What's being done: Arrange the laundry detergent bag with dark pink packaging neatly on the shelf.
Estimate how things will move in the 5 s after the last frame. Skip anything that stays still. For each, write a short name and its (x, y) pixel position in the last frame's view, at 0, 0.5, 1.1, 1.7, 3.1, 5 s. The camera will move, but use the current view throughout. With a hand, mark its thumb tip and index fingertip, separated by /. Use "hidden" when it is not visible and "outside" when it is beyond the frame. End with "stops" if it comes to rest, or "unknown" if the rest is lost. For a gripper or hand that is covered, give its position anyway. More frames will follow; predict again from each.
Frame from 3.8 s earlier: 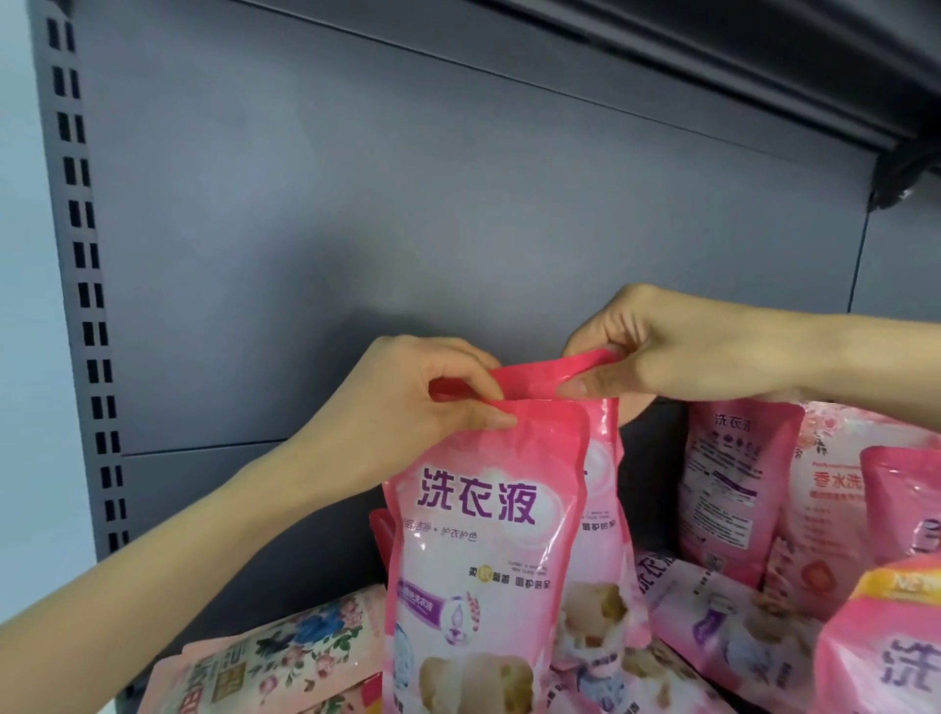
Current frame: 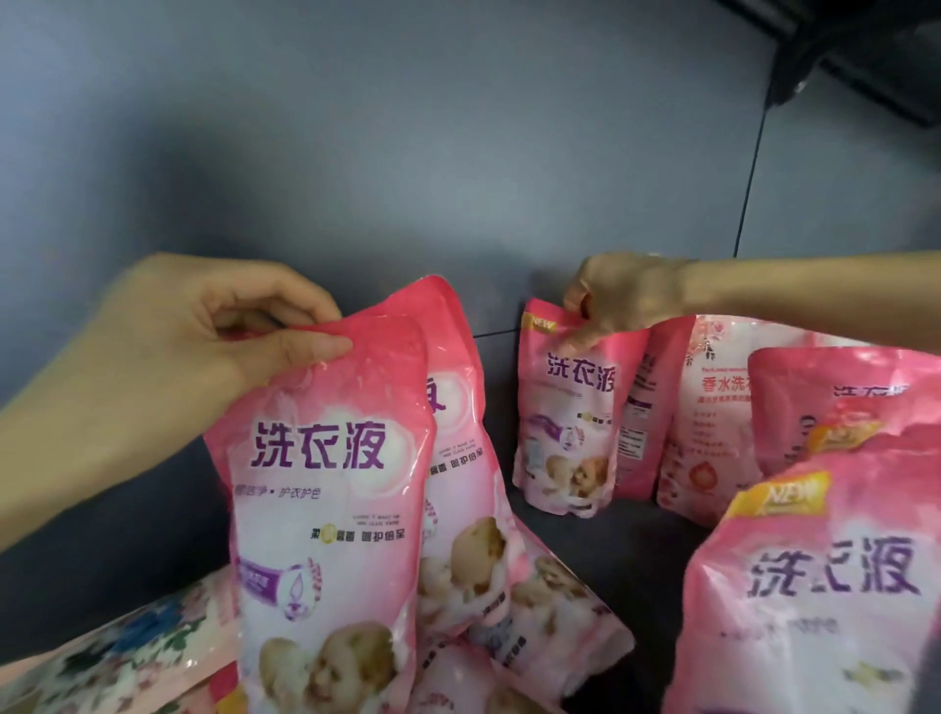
dark pink detergent bag: (326, 530) (219, 584) (235, 568) (256, 599) (603, 446) (572, 477)
dark pink detergent bag: (456, 471) (426, 494) (447, 484) (498, 466) (714, 435) (688, 490)
dark pink detergent bag: (573, 412) (574, 410) (499, 414) stops
dark pink detergent bag: (218, 511) (218, 511) (218, 511) (218, 511) (218, 511) (345, 519)
left hand: (347, 349)/(346, 313) (336, 357)/(352, 321) (349, 354)/(355, 326) (364, 336)/(378, 291) (624, 345)/(622, 337) (291, 491)/(231, 516)
right hand: (561, 360)/(596, 337) (566, 337)/(587, 333) (420, 328)/(386, 336) (509, 343)/(506, 347) (710, 360)/(689, 330) unknown

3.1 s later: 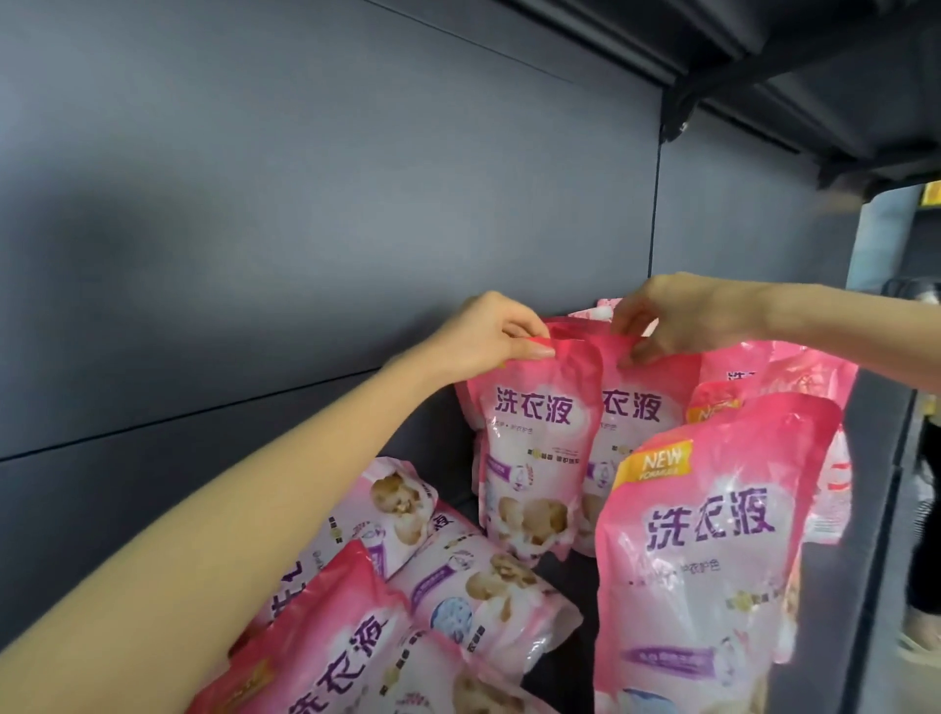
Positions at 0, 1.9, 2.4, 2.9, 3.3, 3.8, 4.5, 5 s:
dark pink detergent bag: (635, 427) (620, 463) stops
dark pink detergent bag: (360, 530) (319, 535) (324, 530) (357, 492) (387, 472) (401, 460) (383, 443) (360, 450)
left hand: (551, 355)/(550, 348) (250, 518)/(190, 551) (236, 547)/(202, 552) (260, 465)/(242, 440) (337, 409)/(298, 391) (322, 441)/(320, 418) (289, 355)/(288, 382) (278, 346)/(279, 367)

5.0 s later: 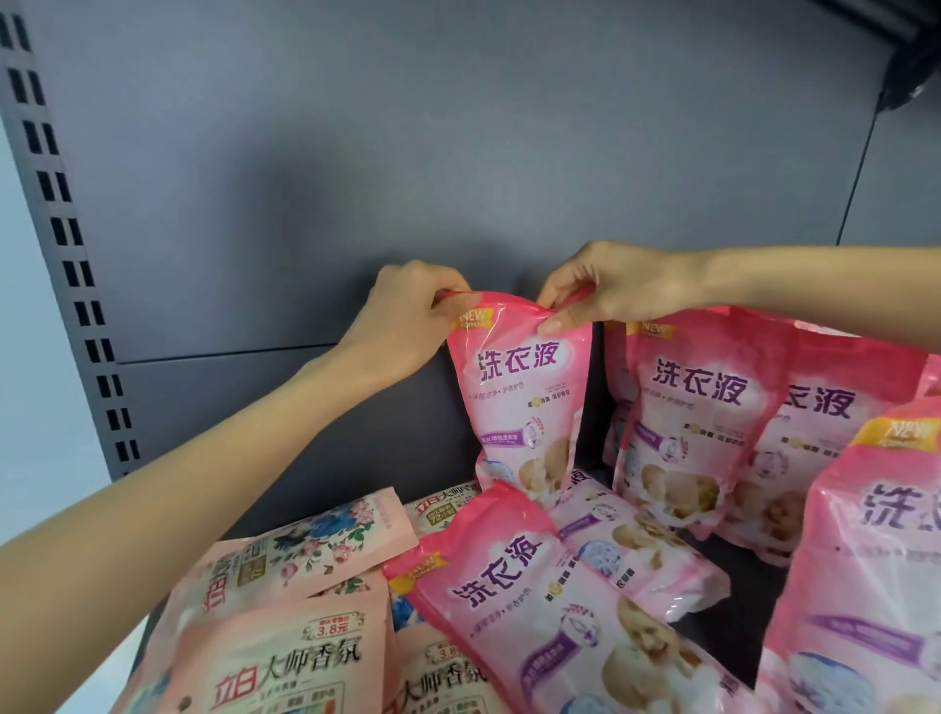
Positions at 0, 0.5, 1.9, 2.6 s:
dark pink detergent bag: (525, 395) (523, 397) (389, 405) (375, 398)
dark pink detergent bag: (625, 548) (625, 548) (625, 548) (605, 535)
left hand: (481, 289)/(474, 308) (479, 329)/(479, 315) (318, 280)/(331, 278) (309, 284)/(321, 279)
right hand: (538, 335)/(533, 331) (523, 322)/(529, 333) (454, 251)/(447, 328) (530, 479)/(524, 473)

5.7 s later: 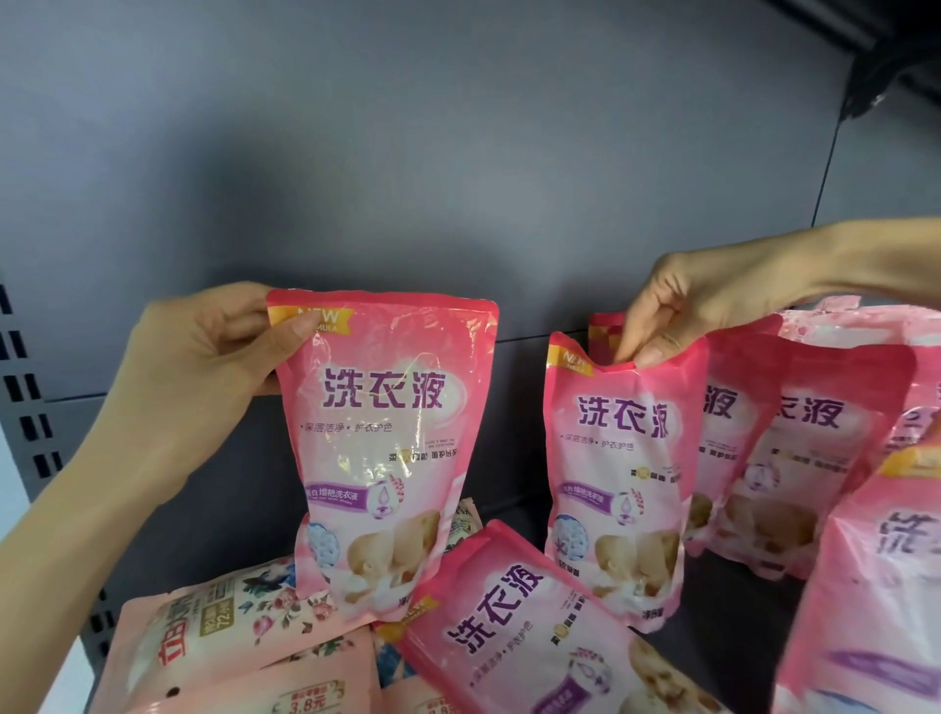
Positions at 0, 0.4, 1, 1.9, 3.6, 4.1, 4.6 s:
dark pink detergent bag: (382, 449) (388, 452) (404, 440) (606, 404) (573, 471) stops
dark pink detergent bag: hidden (607, 454) (550, 466) stops
dark pink detergent bag: (537, 648) (537, 648) (537, 648) (537, 648) (581, 698) (591, 693) (627, 703)
left hand: (317, 306)/(332, 300) (325, 308)/(340, 300) (358, 292)/(369, 296) (563, 277)/(571, 270) (457, 605)/(399, 595) (464, 582)/(430, 570) (510, 507)/(470, 507)

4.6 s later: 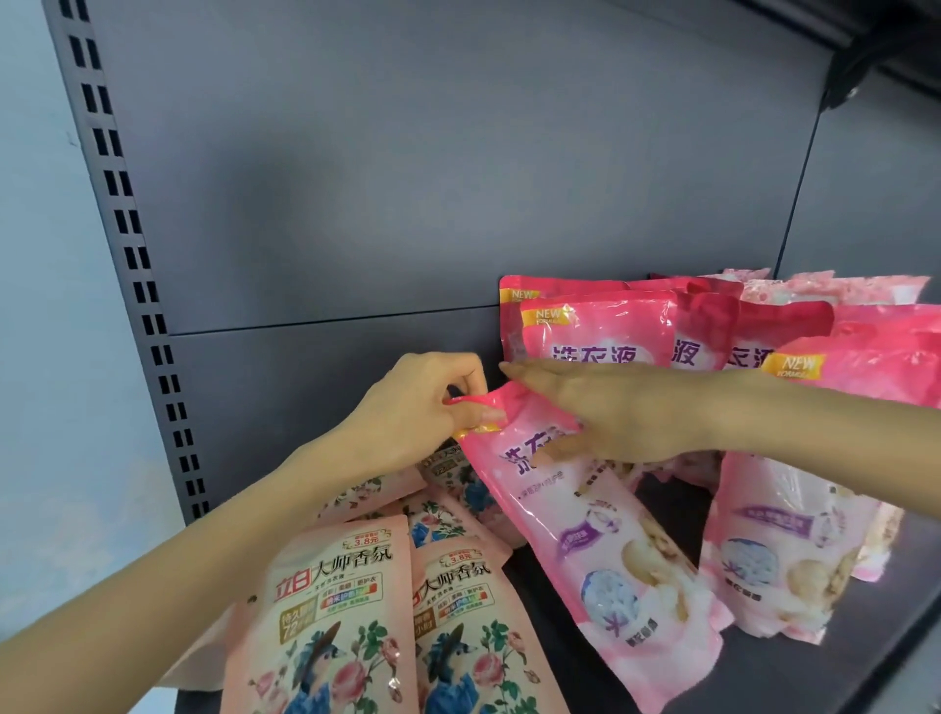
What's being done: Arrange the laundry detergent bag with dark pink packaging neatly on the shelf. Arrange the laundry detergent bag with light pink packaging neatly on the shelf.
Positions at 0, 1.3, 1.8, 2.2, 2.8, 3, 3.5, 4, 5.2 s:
dark pink detergent bag: (588, 530) (649, 439) (658, 447) stops
light pink floral detergent pouch: (468, 489) (468, 489) (468, 489) (468, 489) (468, 489) (468, 489) (462, 482) (461, 470) (476, 413)
left hand: (512, 413)/(483, 413) (616, 326)/(601, 325) (594, 343)/(575, 317) (395, 429)/(388, 374) (305, 489)/(293, 450) (318, 485)/(302, 460) (327, 504)/(317, 490) (357, 489)/(350, 469) (417, 371)/(413, 373)
right hand: (527, 455)/(500, 367) (686, 347)/(722, 332) (675, 297)/(640, 286) (552, 439)/(499, 375) (450, 468)/(458, 412) (443, 484)/(461, 439) (442, 485)/(474, 500) (465, 452)/(456, 451) (471, 390)/(495, 360)

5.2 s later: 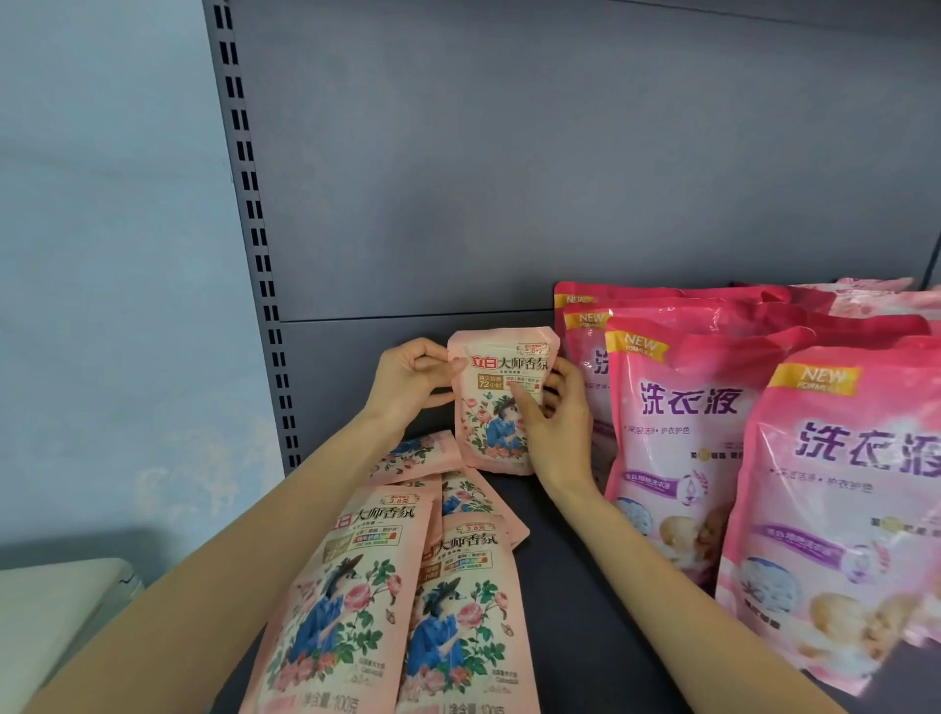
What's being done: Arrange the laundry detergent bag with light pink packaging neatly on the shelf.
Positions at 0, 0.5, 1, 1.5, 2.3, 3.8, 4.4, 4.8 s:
light pink floral detergent pouch: (412, 456) (412, 456) (412, 456) (412, 456) (367, 468) (444, 406) (500, 401) (515, 420)
left hand: (464, 363)/(459, 364) (473, 364)/(469, 366) (460, 389)/(457, 375) (370, 435)/(370, 401) (319, 479)/(313, 475) (419, 336)/(432, 329) (451, 350)/(454, 332) (473, 369)/(480, 358)
right hand: (512, 384)/(537, 358) (508, 415)/(533, 387) (491, 422)/(532, 386) (453, 428)/(486, 363) (405, 483)/(382, 448) (433, 408)/(469, 353) (492, 390)/(503, 368) (509, 412)/(515, 393)

